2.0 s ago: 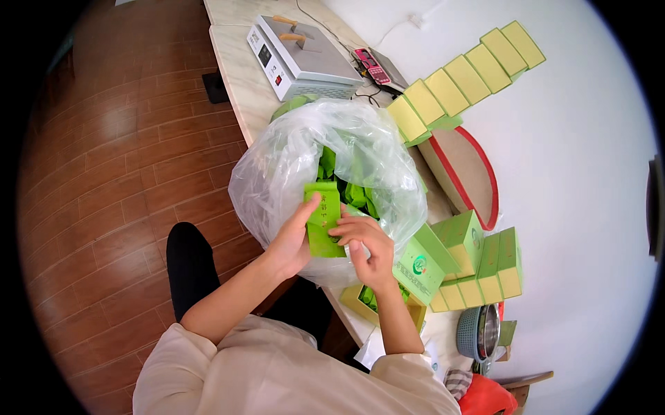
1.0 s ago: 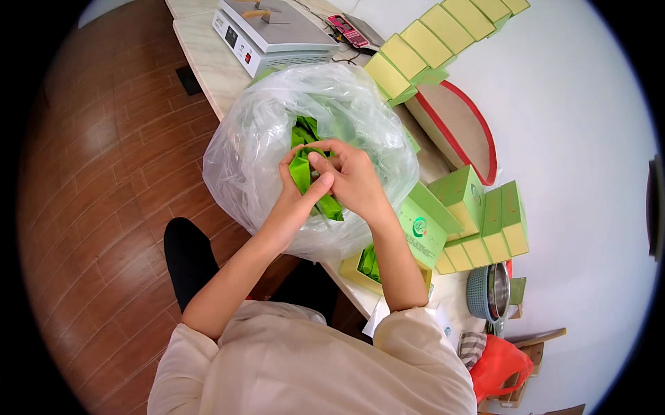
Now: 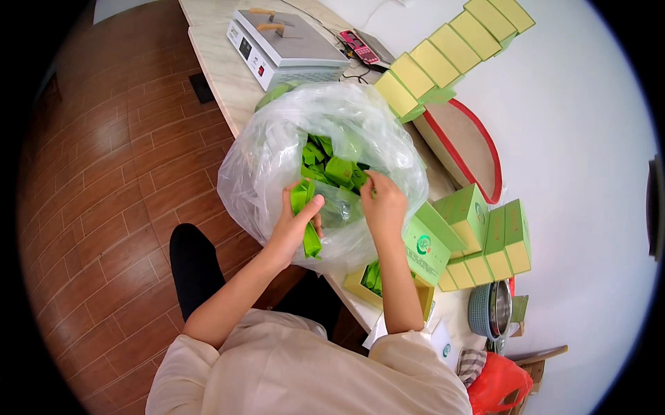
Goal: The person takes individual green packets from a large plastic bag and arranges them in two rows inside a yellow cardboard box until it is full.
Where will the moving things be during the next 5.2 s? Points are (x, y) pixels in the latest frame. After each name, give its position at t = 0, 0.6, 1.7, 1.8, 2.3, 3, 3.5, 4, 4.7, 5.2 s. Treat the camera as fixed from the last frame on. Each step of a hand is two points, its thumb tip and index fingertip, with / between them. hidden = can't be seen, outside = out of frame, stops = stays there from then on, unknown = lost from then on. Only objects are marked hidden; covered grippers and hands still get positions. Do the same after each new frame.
green tea packet: (306, 216) (309, 222) (298, 221) (300, 220) (352, 229) (414, 291) (398, 295) (391, 290) stops
green tea packet: (310, 217) (317, 222) (306, 220) (309, 219) (370, 235) (424, 294) (410, 298) (403, 295) (403, 295) hidden
green tea packet: (359, 178) (364, 194) (313, 218) (315, 217) (379, 235) (428, 295) (415, 299) (408, 296) (408, 296) hidden
green tea packet: hidden hidden (333, 169) (341, 169) (390, 238) (433, 298) (421, 301) (416, 295) (416, 295) hidden
left hand: (319, 198)/(309, 185) (333, 211)/(322, 181) (316, 202)/(298, 176) (318, 201)/(298, 177) (393, 235)/(370, 187) (440, 283)/(433, 264) (425, 282)/(418, 271) (404, 283)/(413, 268) (359, 269)/(359, 242) (371, 274)/(362, 246)
right hand: (371, 183)/(372, 182) (376, 214)/(384, 203) (338, 168)/(349, 163) (348, 180)/(358, 167) (377, 268)/(383, 242) (444, 285)/(439, 276) (428, 286)/(425, 280) (421, 289)/(428, 287) (407, 289)/(421, 287) (402, 278)/(417, 285)

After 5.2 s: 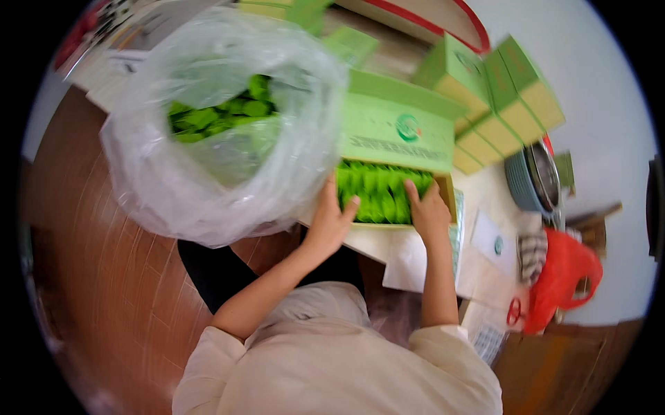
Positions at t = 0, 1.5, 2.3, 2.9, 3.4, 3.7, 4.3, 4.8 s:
green tea packet: hidden (220, 115) (198, 217) (225, 215) (306, 213) (321, 215) (301, 228) (302, 235)
green tea packet: hidden hidden (206, 121) (320, 175) (332, 222) (343, 217) (343, 220) (325, 235)
left hand: (357, 198)/(334, 168) (216, 222)/(253, 197) (198, 203)/(209, 199) (229, 203)/(239, 186) (339, 221)/(311, 173) (364, 242)/(318, 170) (301, 219)/(309, 187) (307, 232)/(334, 214)
right hand: (405, 184)/(432, 183) (217, 143)/(217, 91) (205, 131)/(206, 125) (323, 116)/(321, 107) (327, 156)/(321, 151) (350, 207)/(353, 186) (382, 253)/(383, 245) (348, 221)/(358, 187)

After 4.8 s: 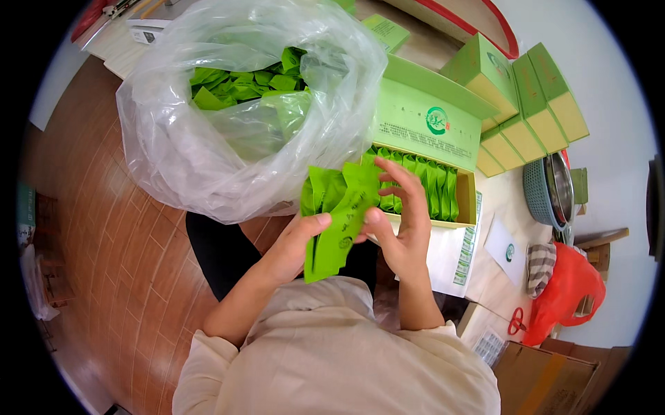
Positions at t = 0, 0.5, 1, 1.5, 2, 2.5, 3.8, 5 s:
green tea packet: (320, 216) (327, 234) (330, 248) (327, 257) (331, 252) (337, 228) (358, 231) (329, 249)
green tea packet: (345, 218) (346, 221) (355, 231) (351, 249) (357, 241) (401, 203) (365, 216) (335, 261)
left hand: (326, 212)/(355, 197) (327, 217)/(355, 230) (329, 220)/(358, 247) (331, 228)/(357, 258) (330, 225)/(362, 249) (329, 208)/(365, 204) (383, 238)/(368, 188) (331, 241)/(373, 244)
right hand: (371, 206)/(385, 170) (372, 208)/(377, 165) (359, 243)/(352, 176) (368, 238)/(345, 205) (367, 252)/(358, 199) (408, 230)/(419, 210) (354, 240)/(380, 183) (377, 227)/(359, 186)

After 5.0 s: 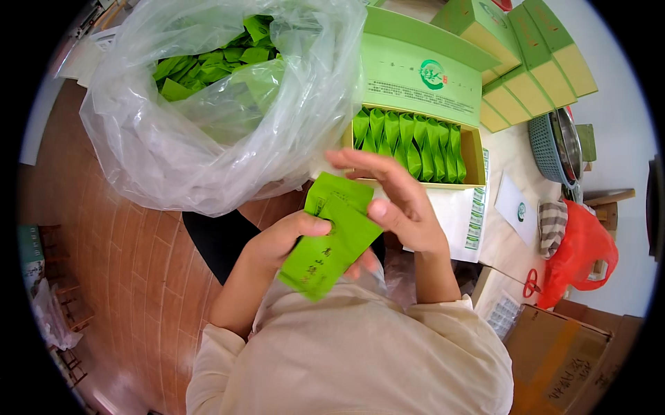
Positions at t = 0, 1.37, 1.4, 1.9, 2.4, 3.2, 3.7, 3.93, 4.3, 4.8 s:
green tea packet: (324, 230) (374, 195) (374, 194) (353, 183) (311, 184) (375, 254) (383, 231) (379, 214) (352, 177) (414, 155)
green tea packet: (332, 243) (388, 187) (388, 188) (359, 180) (378, 209) (410, 219) (408, 216) (387, 209) (369, 193) (432, 177)
left hand: (325, 223)/(374, 218) (333, 235)/(339, 176) (339, 236)/(338, 173) (341, 217)/(297, 137) (316, 176)/(303, 108) (382, 277)/(397, 222) (404, 218)/(403, 199) (393, 204)/(397, 195) (356, 178)/(363, 147) (446, 179)/(407, 108)
right hand: (375, 202)/(349, 156) (396, 200)/(413, 171) (399, 198)/(417, 169) (401, 181)/(386, 164) (404, 202)/(381, 186) (410, 229)/(424, 191) (394, 231)/(415, 182) (389, 219)/(427, 160) (368, 236)/(390, 176) (435, 202)/(434, 162)

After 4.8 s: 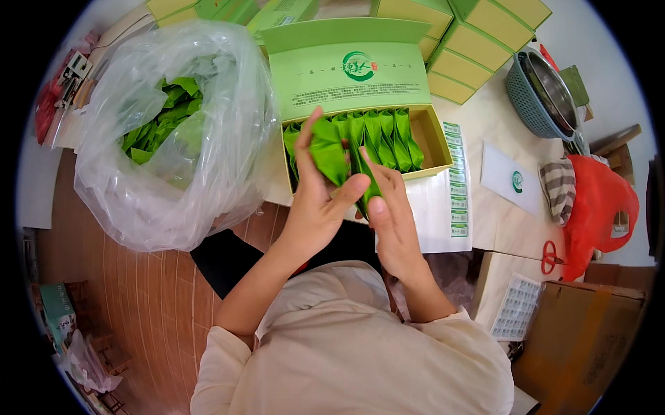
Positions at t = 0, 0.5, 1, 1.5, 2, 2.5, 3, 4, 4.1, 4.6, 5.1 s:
green tea packet: (332, 158) (396, 138) (460, 142) (422, 129) (421, 131) (427, 136) (426, 139) (419, 140) stops
green tea packet: (359, 174) (444, 138) (478, 128) (416, 118) (408, 121) (417, 129) (414, 133) (414, 139) stops
left hand: (364, 174)/(316, 114) (420, 154)/(375, 91) (455, 183)/(441, 93) (404, 159)/(402, 125) (407, 158)/(403, 123) unknown
right hand: (371, 199)/(365, 157) (441, 164)/(415, 140) (459, 137)/(475, 111) (430, 127)/(437, 97) (425, 120)/(434, 104) (427, 113)/(424, 98) (419, 109)/(427, 106) (416, 99)/(428, 79) stops

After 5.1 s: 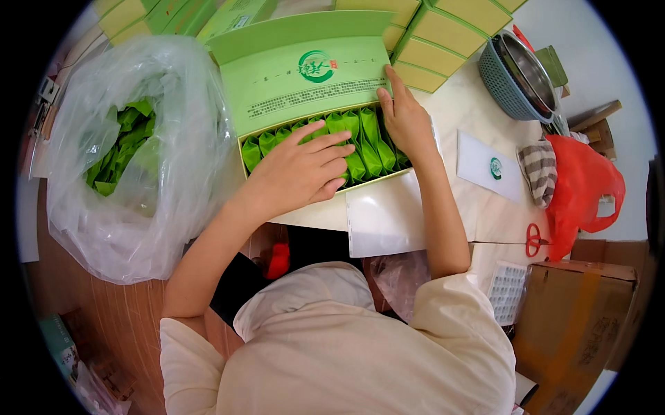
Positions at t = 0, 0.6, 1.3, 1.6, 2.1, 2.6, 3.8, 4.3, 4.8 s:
left hand: (336, 182)/(334, 170) (368, 172)/(379, 140) unknown
right hand: (382, 92)/(391, 69) (393, 83)/(392, 73) (397, 122)/(397, 101) (403, 110)/(394, 101) (366, 167)/(359, 131) (354, 179)/(348, 139) (454, 168)/(471, 167) (456, 168)/(471, 168) (459, 169)/(464, 174)

